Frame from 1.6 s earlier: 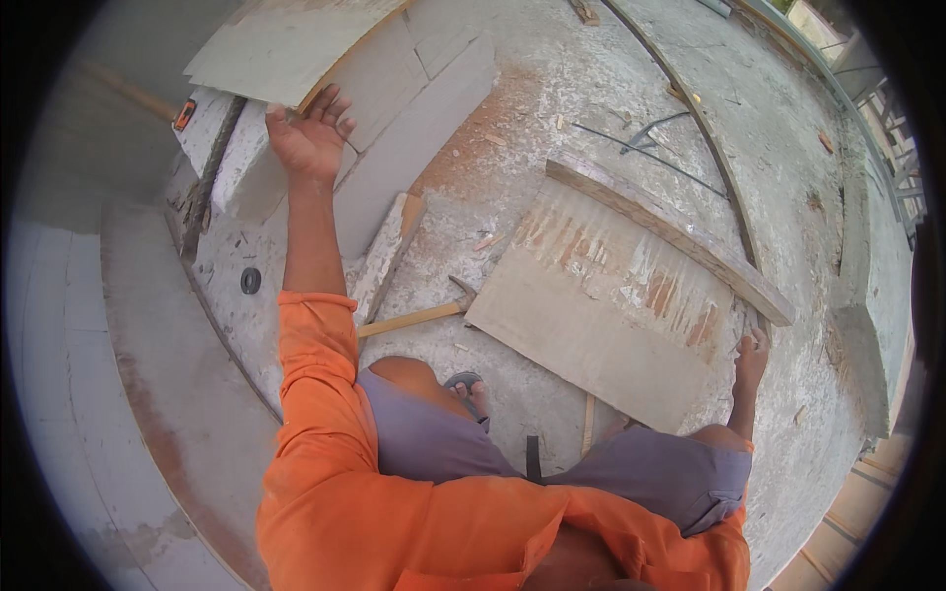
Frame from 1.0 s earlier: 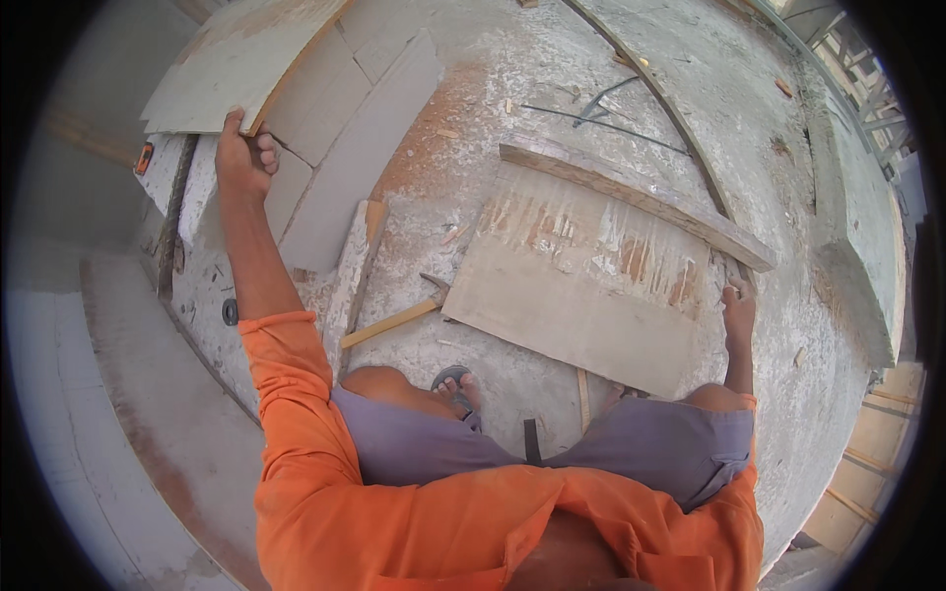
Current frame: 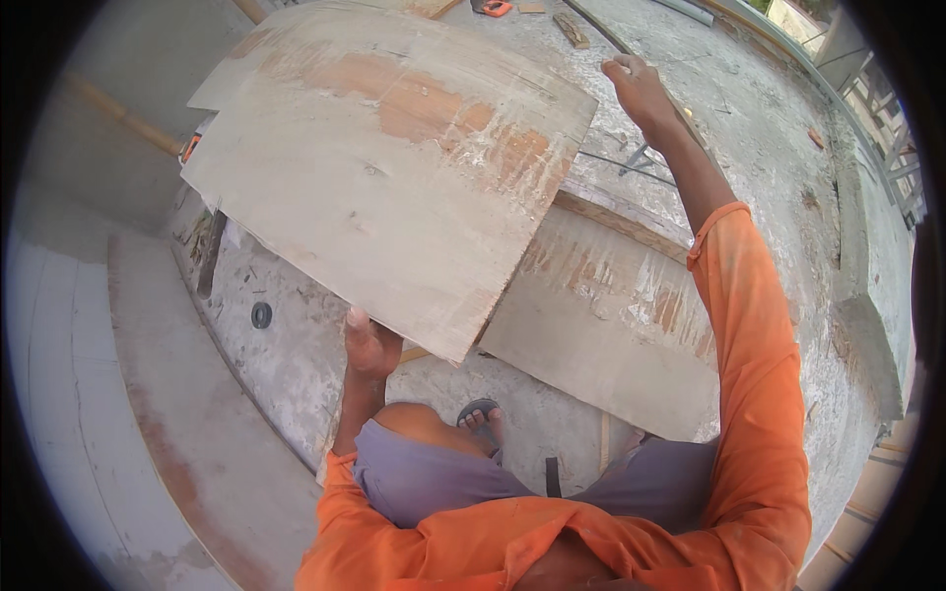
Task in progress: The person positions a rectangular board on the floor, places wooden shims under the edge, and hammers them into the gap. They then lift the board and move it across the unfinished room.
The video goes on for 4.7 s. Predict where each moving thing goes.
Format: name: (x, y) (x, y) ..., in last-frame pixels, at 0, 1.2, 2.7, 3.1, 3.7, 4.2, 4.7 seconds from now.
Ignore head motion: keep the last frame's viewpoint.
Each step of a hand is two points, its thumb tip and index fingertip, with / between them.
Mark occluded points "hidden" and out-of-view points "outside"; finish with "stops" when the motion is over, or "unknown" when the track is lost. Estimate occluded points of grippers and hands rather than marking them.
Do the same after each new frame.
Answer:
cement-stained plywood board: (392, 170) (722, 210) (621, 184) (594, 102) (636, 245) (617, 303) (615, 301)
left hand: (349, 311)/(383, 265) (575, 302)/(593, 269) (588, 267)/(581, 246) (471, 191)/(496, 147) (530, 296)/(550, 303) (534, 354)/(543, 373) (533, 351)/(540, 380)
right hand: (609, 64)/(621, 65) (559, 255)/(529, 243) (599, 259)/(568, 233) (697, 250)/(678, 228) (774, 286)/(761, 292) (739, 370)/(730, 375) (736, 369)/(729, 371)

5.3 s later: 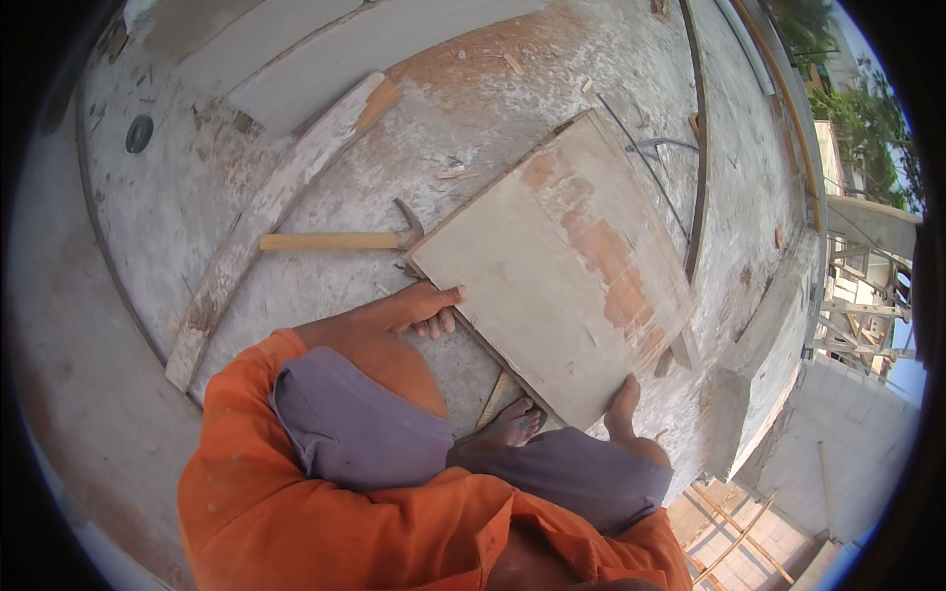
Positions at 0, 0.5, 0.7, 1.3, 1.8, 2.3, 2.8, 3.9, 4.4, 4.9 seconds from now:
claw hammer with wooden handle: (346, 241) (346, 241) (346, 241) (346, 241) (346, 241) (346, 241) (355, 239) (339, 259) (267, 283) (265, 273)
left hand: (470, 285)/(451, 326) (471, 294)/(449, 328) (469, 293)/(446, 330) (464, 288)/(447, 327) (461, 296)/(445, 320) (413, 256)/(398, 251) (362, 250)/(360, 232) (344, 261)/(339, 250) (274, 283)/(270, 276) (300, 271)/(286, 260)
right hand: (630, 375)/(621, 374) (631, 375)/(622, 373) (631, 376)/(621, 372) (628, 377)/(621, 375) (627, 376)/(620, 376) (627, 370)/(619, 371) (644, 366)/(645, 364) (627, 369)/(614, 367) (620, 371)/(606, 367) (610, 379)/(603, 376)

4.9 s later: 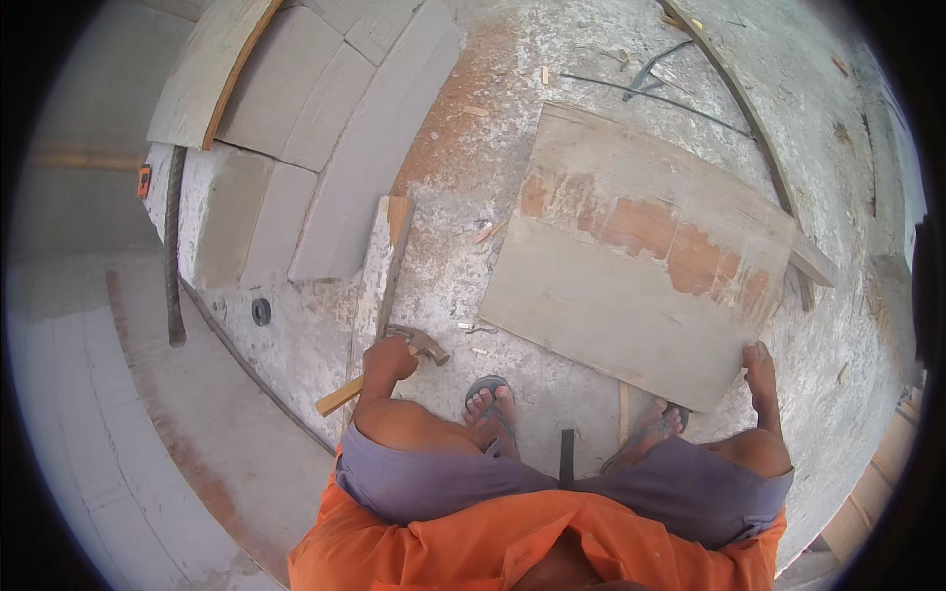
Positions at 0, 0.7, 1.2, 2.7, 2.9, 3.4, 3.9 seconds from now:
claw hammer with wooden handle: (387, 369) (324, 338) (201, 505) (202, 29) outside hidden outside
left hand: (412, 359)/(402, 354) (375, 326)/(358, 302) (220, 530)/(210, 531) (224, 23)/(210, 39) outside unknown
right hand: (748, 347)/(746, 345) (763, 468)/(762, 464) (764, 571)/(759, 568) unknown

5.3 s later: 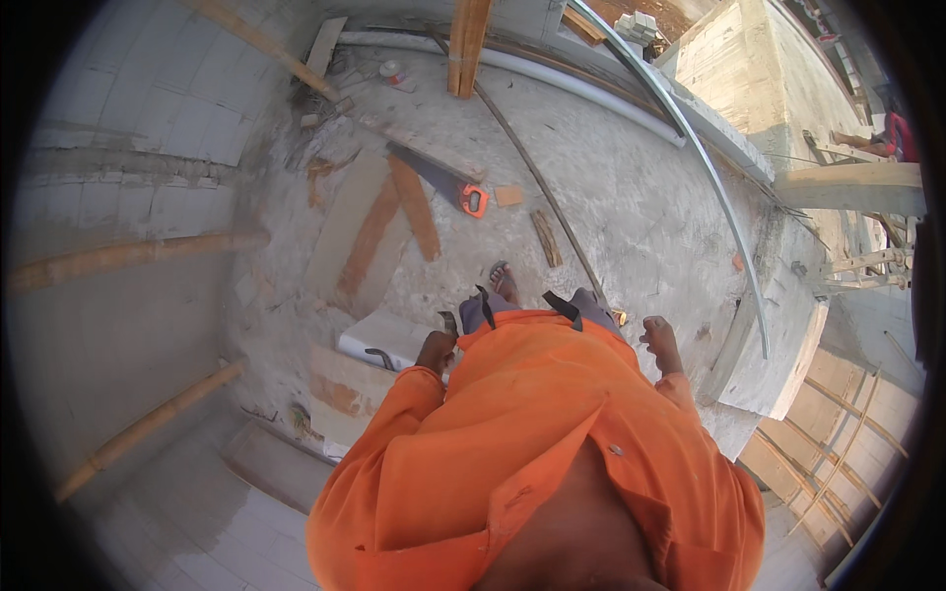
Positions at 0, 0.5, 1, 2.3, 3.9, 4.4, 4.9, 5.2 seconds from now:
claw hammer with wooden handle: (445, 331) (430, 301) (451, 280) (440, 279) (457, 289) (458, 296) (459, 310) (470, 286)
left hand: (458, 334)/(456, 343) (441, 309)/(438, 316) (456, 292)/(457, 301) (443, 252)/(446, 263) (480, 298)/(484, 306) (475, 300)/(479, 309) (477, 310)/(474, 319) (487, 284)/(489, 296)
right hand: (647, 322)/(644, 324) (638, 335)/(635, 336) (650, 311)/(650, 307) outside outside unknown

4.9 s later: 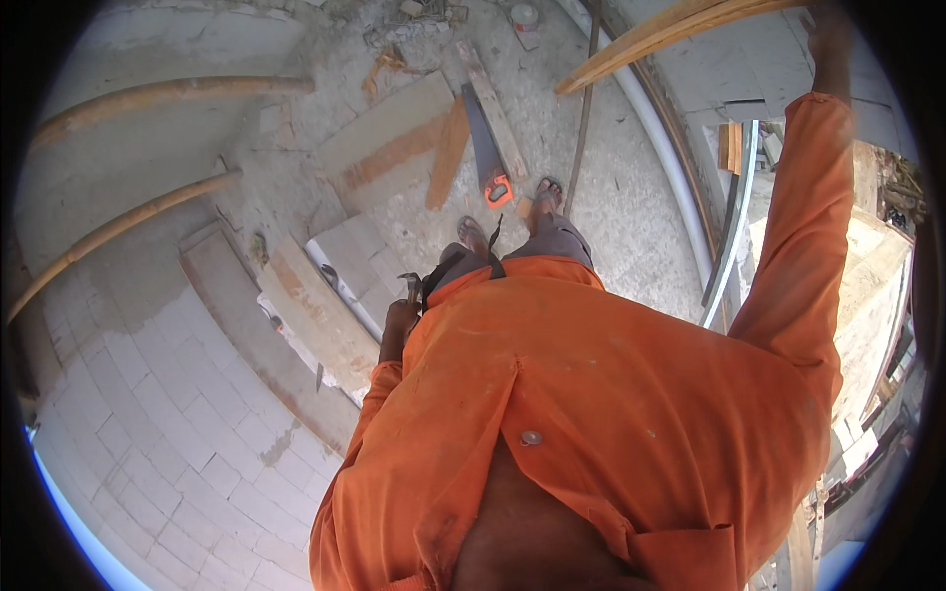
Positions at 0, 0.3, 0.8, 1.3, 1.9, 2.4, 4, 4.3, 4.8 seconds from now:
claw hammer with wooden handle: (409, 293) (424, 292) (421, 284) (415, 306) (435, 342) (469, 362) (547, 399) (550, 392) (567, 398)
left hand: (420, 305)/(415, 306) (434, 303)/(431, 308) (429, 293)/(428, 297) (423, 312)/(424, 318) (443, 342)/(447, 350) (476, 364)/(480, 369) (549, 396)/(558, 393) (551, 391)/(561, 386) (570, 395)/(578, 392)

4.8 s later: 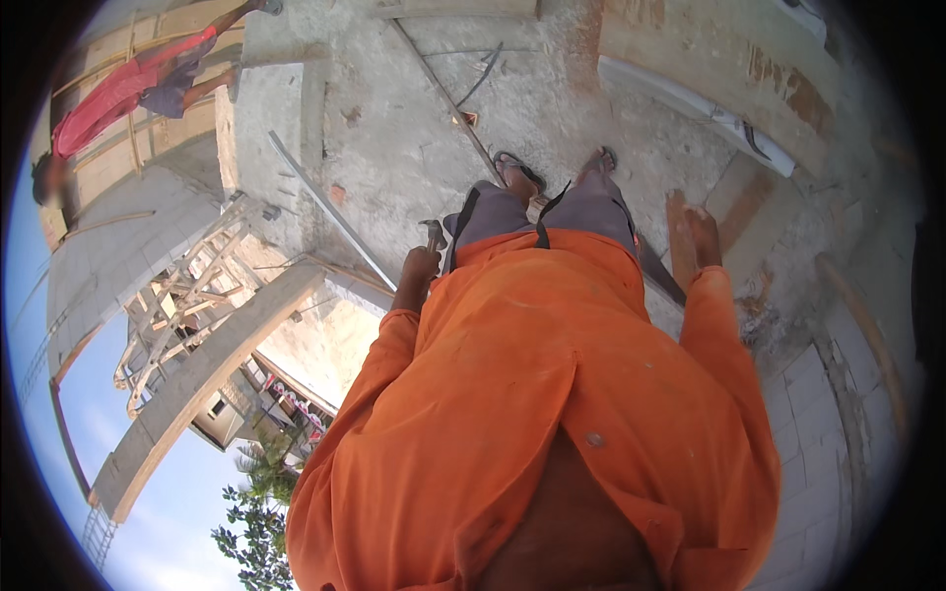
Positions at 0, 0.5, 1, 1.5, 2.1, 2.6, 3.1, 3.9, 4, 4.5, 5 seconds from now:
claw hammer with wooden handle: (432, 242) (422, 180) (377, 152) (353, 146) (400, 65) (456, 30) (458, 33) (466, 32) (461, 36) (389, 42) (403, 29)
left hand: (438, 256)/(435, 258) (423, 193)/(422, 199) (380, 160)/(379, 165) (356, 156)/(353, 162) (402, 69)/(395, 69) (455, 36)/(452, 37) (458, 38)/(459, 38) (469, 28)/(470, 34) (464, 32)/(467, 38) (386, 33)/(392, 34) (404, 18)/(408, 21)
right hand: (687, 208)/(684, 206) (674, 227)/(672, 225) (612, 230)/(611, 227) (612, 193)/(611, 192) (653, 154)/(657, 156) (664, 144)/(672, 150) (665, 145)/(670, 148) (559, 24)/(556, 19) (558, 13)/(559, 9) stops

